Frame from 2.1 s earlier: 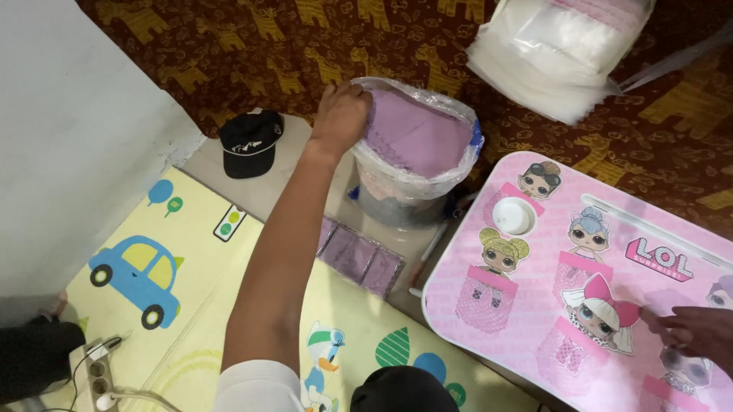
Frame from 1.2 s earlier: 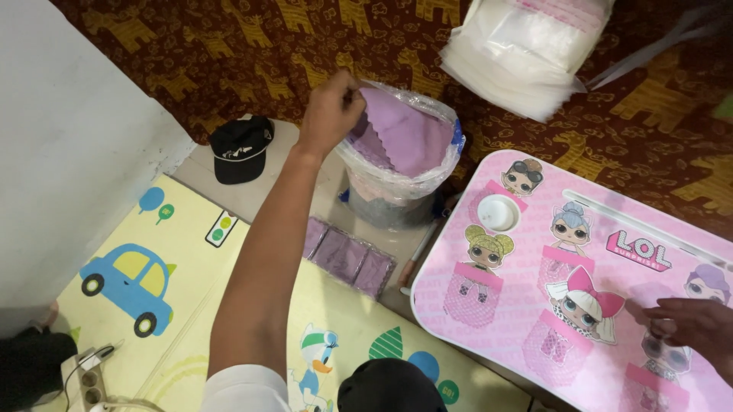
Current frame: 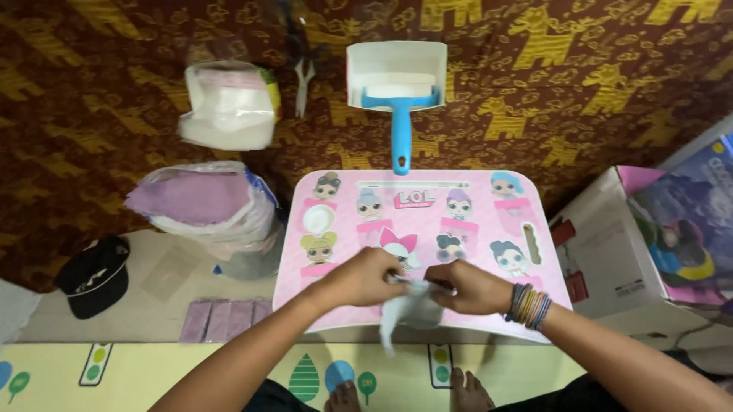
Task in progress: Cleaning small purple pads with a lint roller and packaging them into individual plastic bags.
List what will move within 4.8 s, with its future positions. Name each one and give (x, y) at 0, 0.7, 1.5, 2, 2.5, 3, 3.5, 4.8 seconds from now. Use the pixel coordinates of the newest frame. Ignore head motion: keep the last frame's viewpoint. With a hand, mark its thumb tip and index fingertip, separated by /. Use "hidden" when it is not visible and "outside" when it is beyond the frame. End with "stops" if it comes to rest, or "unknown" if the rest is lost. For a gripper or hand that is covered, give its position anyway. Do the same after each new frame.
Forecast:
small purple pad with grey back: (410, 309) (413, 273) (414, 251) (409, 247) stops
lint roller with blue handle: (401, 114) (401, 114) (401, 114) (401, 114) (402, 100) (483, 218) (473, 250) (445, 249)
left hand: (406, 288)/(398, 285) (366, 279)/(368, 260) (371, 294)/(376, 258) (373, 294)/(380, 252) (372, 293)/(379, 251) (371, 295)/(377, 257) (379, 313)/(388, 275) (373, 315)/(387, 279)
right hand: (435, 299)/(432, 292) (458, 264)/(448, 249) (448, 258)/(448, 233) (430, 148)/(412, 161) (407, 124)/(396, 128) (493, 235)/(492, 242) (478, 254)/(484, 264) (447, 255)/(451, 264)

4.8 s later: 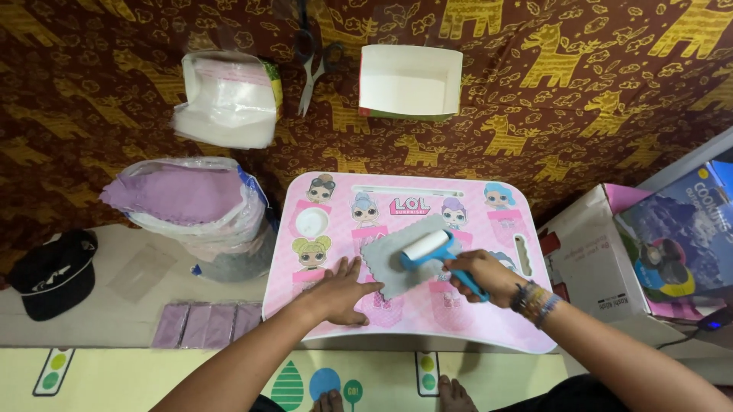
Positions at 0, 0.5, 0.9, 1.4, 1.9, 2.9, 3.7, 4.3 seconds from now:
lint roller with blue handle: (442, 259) (421, 233) (433, 284) (397, 240) (420, 292) (412, 256) (394, 239) (451, 277)
left hand: (366, 323)/(380, 286) (366, 321)/(379, 285) (357, 306)/(360, 265) (349, 303)/(350, 260) (346, 296)/(329, 250) (378, 351)/(391, 306) stops
right hand: (443, 264)/(447, 274) (419, 237)/(422, 248) (437, 289)/(441, 300) (398, 244)/(400, 254) (423, 298)/(431, 310) (421, 264)/(418, 273) (397, 244)/(395, 253) (457, 280)/(460, 294)

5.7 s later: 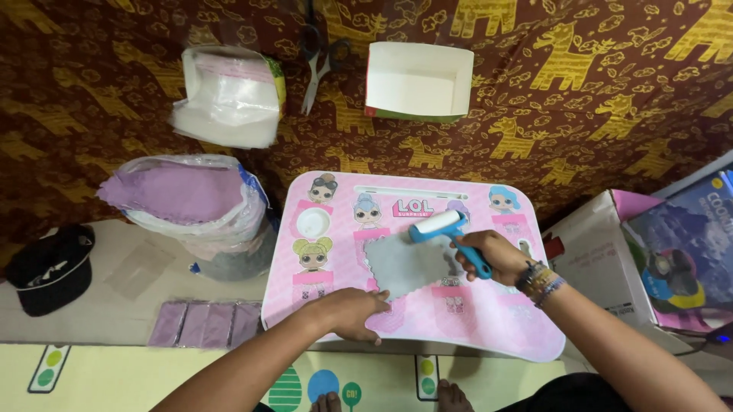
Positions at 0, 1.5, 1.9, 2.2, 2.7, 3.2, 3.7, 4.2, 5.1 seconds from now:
small purple pad with grey back: (412, 261) (412, 261) (412, 261) (414, 261) (414, 289) (409, 282) (401, 270) stops
lint roller with blue handle: (450, 236) (419, 115) (416, 121) stops
left hand: (375, 344)/(389, 308) (378, 333)/(390, 304) (376, 335)/(389, 309) (372, 326)/(384, 302) (382, 315)/(385, 274) (405, 319)/(401, 314) (380, 278)/(375, 267) (375, 280)/(375, 272) (374, 280)/(373, 271)
right hand: (458, 239)/(454, 249) (417, 119)/(411, 136) (427, 198)/(421, 205) (437, 255)/(439, 249) (441, 296)/(434, 282) (439, 268)/(432, 266) (429, 271)/(420, 249) (431, 273)/(418, 256) (427, 275)/(415, 256)

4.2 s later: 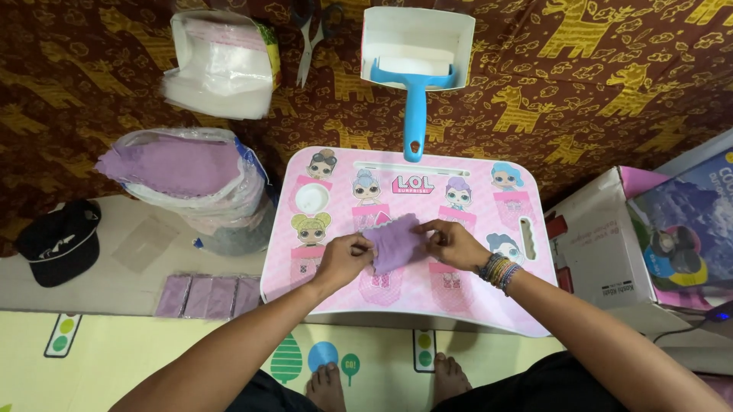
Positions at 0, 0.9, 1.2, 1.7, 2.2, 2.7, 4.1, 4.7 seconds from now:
small purple pad with grey back: (395, 243) (394, 243) (394, 242) (407, 241) stops
left hand: (374, 255)/(374, 248) (373, 256)/(372, 246) (373, 259)/(371, 251) (399, 283)/(391, 270) (390, 276)/(388, 256) (382, 283)/(385, 274) (380, 285)/(388, 271) (381, 286)/(390, 270)
right hand: (430, 249)/(418, 232) (426, 251)/(414, 232) (422, 251)/(413, 231) (421, 237)/(415, 211) (420, 242)/(423, 219) (419, 266)/(420, 257) (417, 267)/(419, 259) (418, 268)/(416, 251)

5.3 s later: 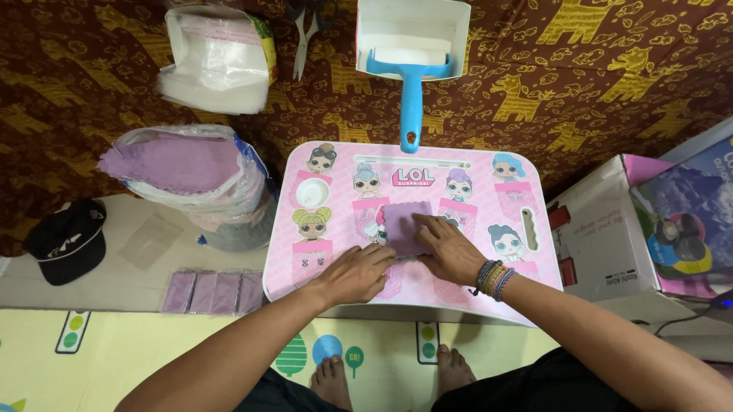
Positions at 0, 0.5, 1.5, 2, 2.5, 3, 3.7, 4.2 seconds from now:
small purple pad with grey back: (408, 229) (406, 231) (405, 231) (409, 229) (396, 216) stops
lint roller with blue handle: (411, 80) (411, 80) (411, 80) (411, 80) (412, 71) (441, 194) (454, 247) (436, 218)
left hand: (383, 278)/(392, 263) (380, 272)/(387, 260) (381, 275)/(391, 264) (392, 291)/(404, 266) (397, 289)/(401, 248) (395, 287)/(397, 252) (393, 283)/(393, 262) (394, 298)/(401, 265)
right hand: (420, 260)/(419, 241) (417, 259)/(416, 251) (431, 248)/(433, 241) (445, 135)/(422, 149) (412, 76)/(390, 94) (457, 222)/(445, 219) (466, 260)/(462, 266) (445, 225)/(443, 234)

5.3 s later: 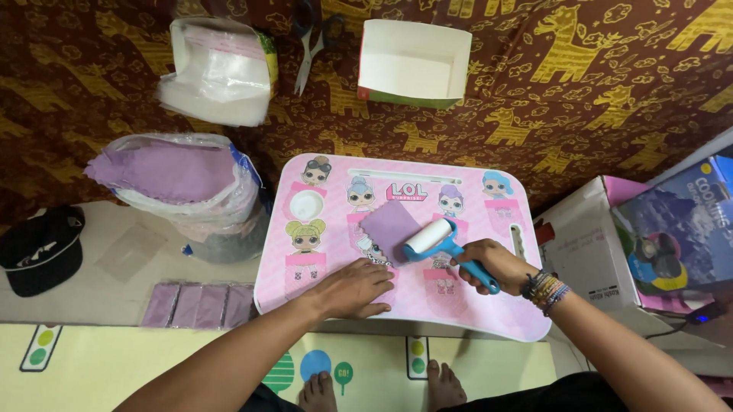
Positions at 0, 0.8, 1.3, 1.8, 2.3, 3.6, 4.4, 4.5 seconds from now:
lint roller with blue handle: (447, 248) (399, 218) (429, 248) (424, 242) (397, 215) (402, 211) (427, 79) (418, 87)
right hand: (457, 259)/(458, 268) (404, 225)/(402, 233) (438, 259)/(438, 267) (432, 250)/(433, 259) (401, 223)/(399, 233) (406, 222)/(406, 233) (426, 108)/(414, 107) (418, 106)/(404, 111)

